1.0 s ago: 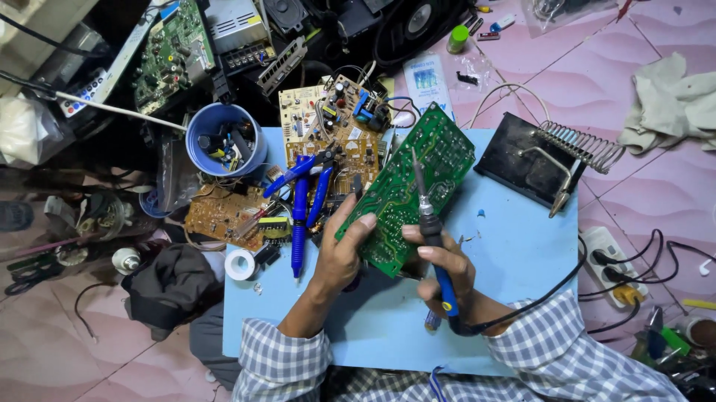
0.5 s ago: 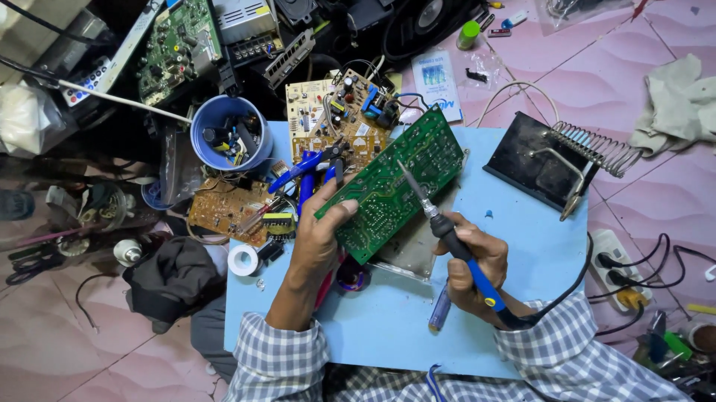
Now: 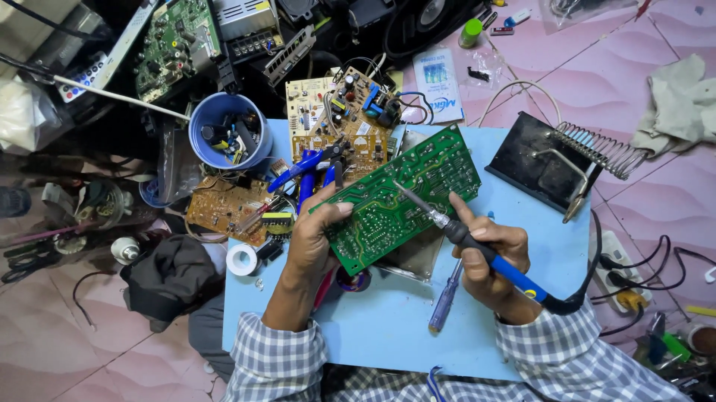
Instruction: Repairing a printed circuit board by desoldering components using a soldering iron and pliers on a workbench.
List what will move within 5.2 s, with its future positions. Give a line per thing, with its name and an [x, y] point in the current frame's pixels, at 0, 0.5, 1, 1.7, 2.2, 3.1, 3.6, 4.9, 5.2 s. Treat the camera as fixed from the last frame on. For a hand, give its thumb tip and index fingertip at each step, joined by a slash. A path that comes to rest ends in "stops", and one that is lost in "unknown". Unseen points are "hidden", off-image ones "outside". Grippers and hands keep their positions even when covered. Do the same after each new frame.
blue and black soldering iron: [474, 246] [469, 246] [459, 251] [440, 264] stops
left hand: [349, 212]/[363, 180] [339, 191]/[355, 180] [344, 191]/[359, 179] [343, 191]/[360, 180] [343, 197]/[359, 185] [349, 199]/[363, 187] stops
right hand: [466, 247]/[477, 238] [450, 250]/[463, 235] [438, 249]/[449, 244] [421, 263]/[429, 258] [420, 265]/[424, 263] [419, 264]/[425, 263] [421, 266]/[426, 266] [423, 265]/[436, 265] [420, 264]/[437, 265]

